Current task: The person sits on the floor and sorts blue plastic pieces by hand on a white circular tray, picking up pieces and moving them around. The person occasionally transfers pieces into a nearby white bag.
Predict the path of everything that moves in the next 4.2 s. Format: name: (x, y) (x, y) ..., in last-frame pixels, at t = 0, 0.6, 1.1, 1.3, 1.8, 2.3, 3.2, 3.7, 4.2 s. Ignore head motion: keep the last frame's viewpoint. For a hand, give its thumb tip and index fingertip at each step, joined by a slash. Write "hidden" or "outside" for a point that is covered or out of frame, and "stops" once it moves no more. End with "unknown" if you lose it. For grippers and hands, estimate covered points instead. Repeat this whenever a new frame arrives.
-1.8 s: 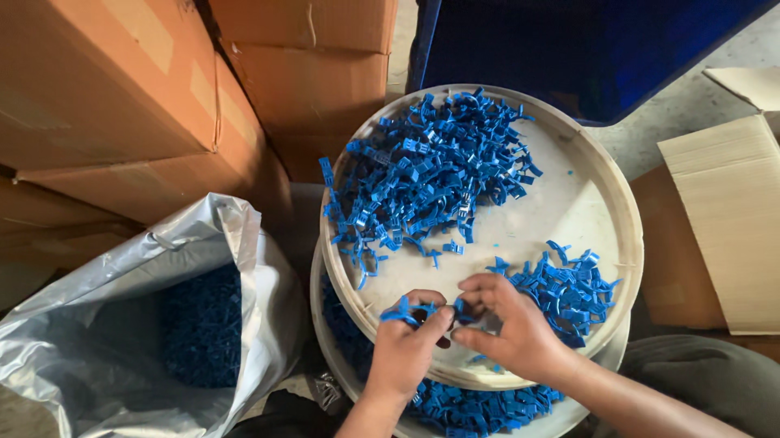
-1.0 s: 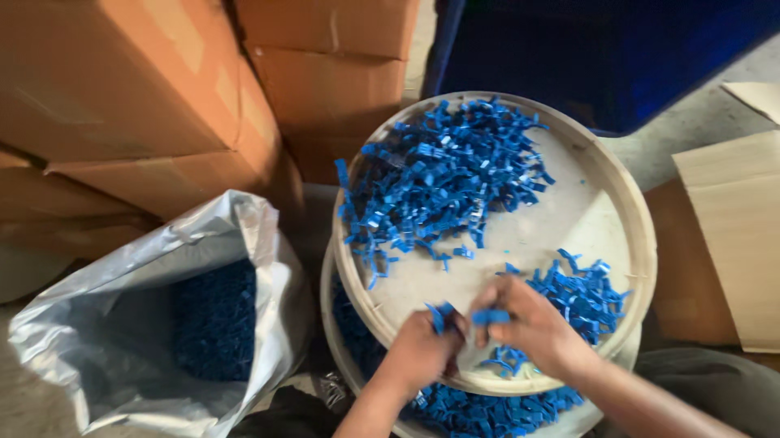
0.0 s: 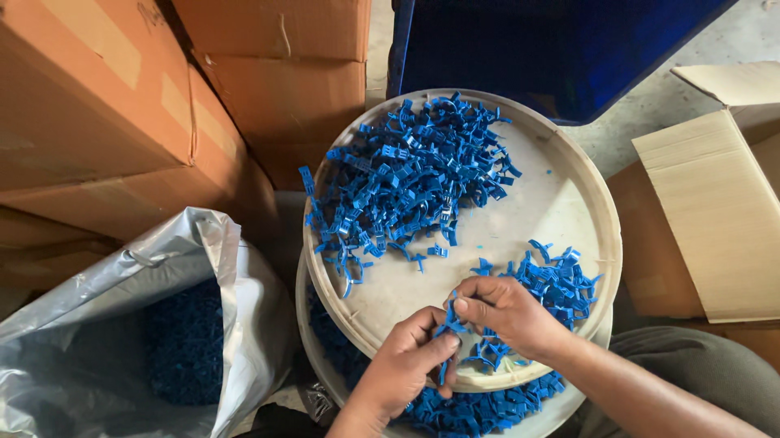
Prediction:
handful of blue plastic pieces: (451, 322) (434, 320) (427, 314) (441, 322) (369, 313) (383, 359) hidden hidden hidden
left hand: (450, 334)/(460, 330) (430, 330)/(433, 319) (432, 322)/(437, 319) (439, 334)/(441, 327) (375, 288)/(378, 283) (376, 334)/(377, 326) (374, 349)/(370, 350) (381, 351)/(377, 346) (383, 340)/(379, 334)
right hand: (458, 304)/(453, 312) (466, 320)/(470, 312) (456, 348)/(471, 333) (447, 333)/(444, 316) (503, 312)/(500, 278) (444, 300)/(434, 289) (419, 203)/(424, 144) (467, 331)/(453, 307) (491, 354)/(470, 312)

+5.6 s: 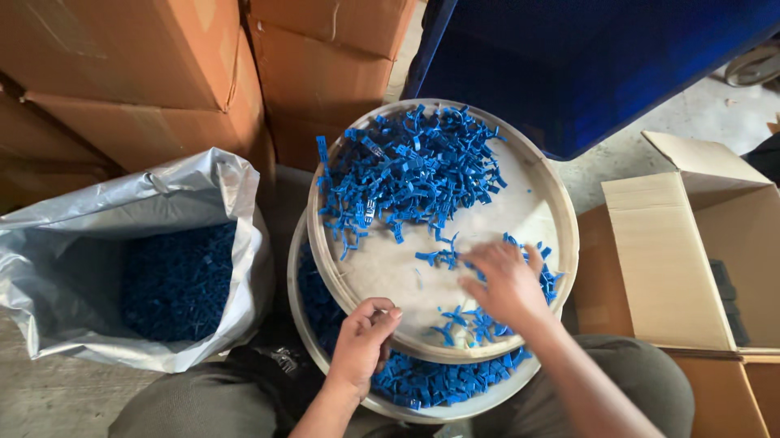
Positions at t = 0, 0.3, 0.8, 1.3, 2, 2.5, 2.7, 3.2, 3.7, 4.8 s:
handful of blue plastic pieces: hidden hidden (389, 313) (423, 308) hidden hidden hidden hidden hidden (407, 294)
left hand: (395, 316)/(394, 318) (405, 318)/(402, 312) (405, 314)/(409, 317) (433, 318)/(440, 323) (312, 264)/(326, 278) unknown
right hand: (462, 282)/(463, 262) (443, 284)/(441, 269) (416, 343)/(416, 306) (448, 308)/(431, 308) (444, 263)/(440, 243) unknown

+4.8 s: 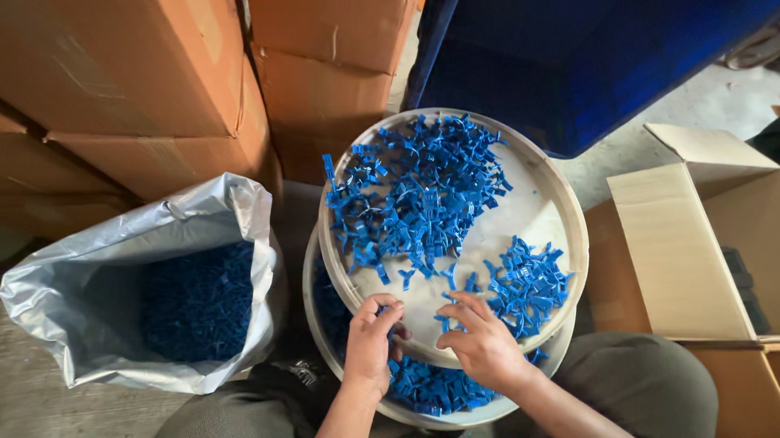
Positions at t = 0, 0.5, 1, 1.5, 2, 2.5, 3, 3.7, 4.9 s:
handful of blue plastic pieces: (383, 311) (406, 317) (440, 342) (399, 330) (392, 332) hidden hidden hidden (426, 353)
left hand: (397, 309)/(397, 307) (427, 327)/(429, 335) (441, 356)/(440, 344) (404, 305)/(407, 309) (397, 301)/(401, 303) (399, 310)/(401, 309) (405, 313)/(406, 317) (415, 316)/(418, 314) (430, 331)/(432, 340)
right hand: (455, 346)/(444, 345) (440, 386)/(432, 386) (439, 345)/(443, 335) (512, 293)/(515, 281) (495, 292)/(490, 277) (481, 329)/(477, 290) (444, 251)/(439, 223) (457, 283)/(455, 267) (480, 316)/(481, 297)

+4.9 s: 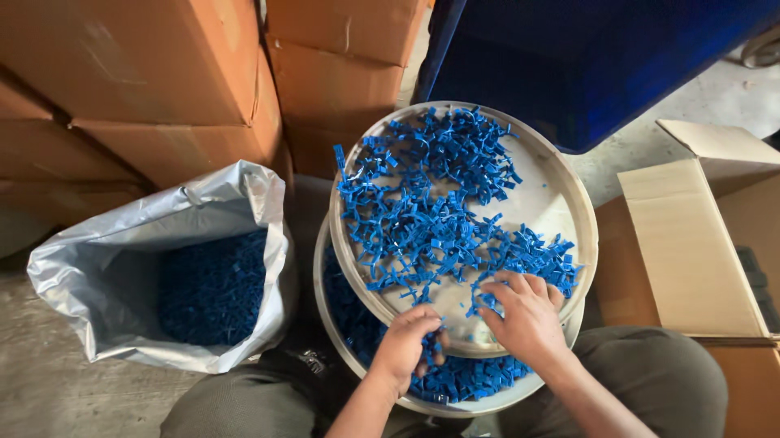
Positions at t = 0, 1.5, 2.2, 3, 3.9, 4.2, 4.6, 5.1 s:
handful of blue plastic pieces: (430, 346) (454, 338) (428, 348) (439, 320) (422, 308) (450, 333) (454, 334) (393, 314)
left hand: (434, 324)/(436, 333) (454, 350)/(458, 345) (435, 317)/(436, 322) (455, 338)/(451, 323) (433, 310)/(421, 325) (460, 353)/(446, 354) (452, 350)/(446, 353) (381, 287)/(399, 293)
right hand: (482, 307)/(484, 289) (464, 333)/(456, 329) (467, 307)/(463, 295) (453, 332)/(455, 309) (453, 341)/(467, 342) (469, 333)/(458, 317) (448, 345)/(452, 330) (489, 290)/(482, 274)

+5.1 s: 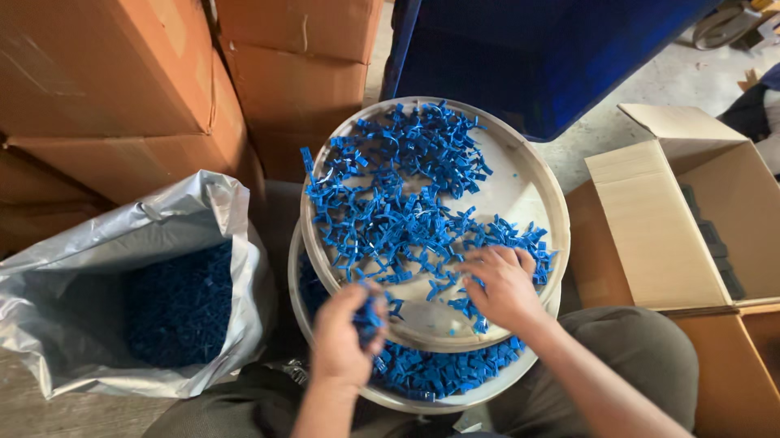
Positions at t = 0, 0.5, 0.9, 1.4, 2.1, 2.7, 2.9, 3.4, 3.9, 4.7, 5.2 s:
handful of blue plastic pieces: (367, 318) (205, 313) (104, 316) hidden hidden hidden hidden hidden hidden hidden hidden
handful of blue plastic pieces: hidden hidden hidden (404, 300) (421, 316) (404, 311) (398, 309) (383, 305) (423, 315) (384, 313) (413, 311)
left hand: (353, 291)/(372, 295) (165, 297)/(176, 286) (103, 291)/(50, 285) (433, 297)/(436, 300) (420, 326)/(417, 327) (401, 302)/(403, 298) (391, 288)/(397, 293) (405, 297)/(403, 303) (425, 324)/(418, 347) (375, 295)/(388, 305) (417, 303)/(418, 301)
right hand: (465, 285)/(457, 269) (470, 287)/(457, 276) (461, 292)/(452, 285) (446, 326)/(445, 307) (441, 281)/(442, 270) (434, 305)/(438, 290) (434, 302)/(437, 289) (442, 301)/(436, 294) (433, 336)/(436, 334) (466, 292)/(478, 284) (460, 274)/(464, 269)

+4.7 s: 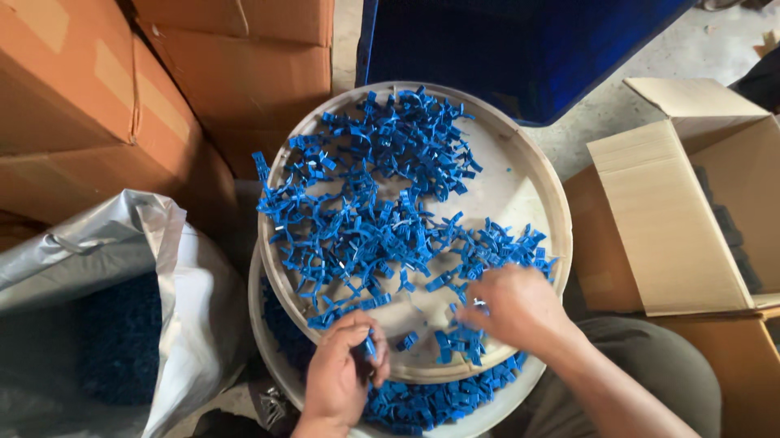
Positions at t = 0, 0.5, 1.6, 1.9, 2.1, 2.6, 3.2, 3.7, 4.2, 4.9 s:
handful of blue plastic pieces: (367, 348) (401, 340) (300, 344) (298, 352) (315, 353) (422, 343) (419, 343) (365, 363) (414, 369) (460, 347)
left hand: (355, 328)/(372, 337) (405, 332)/(406, 326) (279, 318)/(299, 309) (286, 321)/(290, 310) (312, 319)/(315, 316) (439, 367)/(435, 357) (421, 337)/(415, 338) (355, 326)/(355, 326) (417, 338)/(415, 343) (452, 326)/(456, 332)
right hand: (462, 312)/(475, 300) (454, 291)/(458, 284) (435, 315)/(431, 292) (379, 374)/(362, 349) (384, 360)/(375, 344) (476, 402)/(476, 380) (482, 356)/(489, 350) (523, 302)/(513, 278) (475, 261)/(463, 247) (481, 357)/(475, 334)

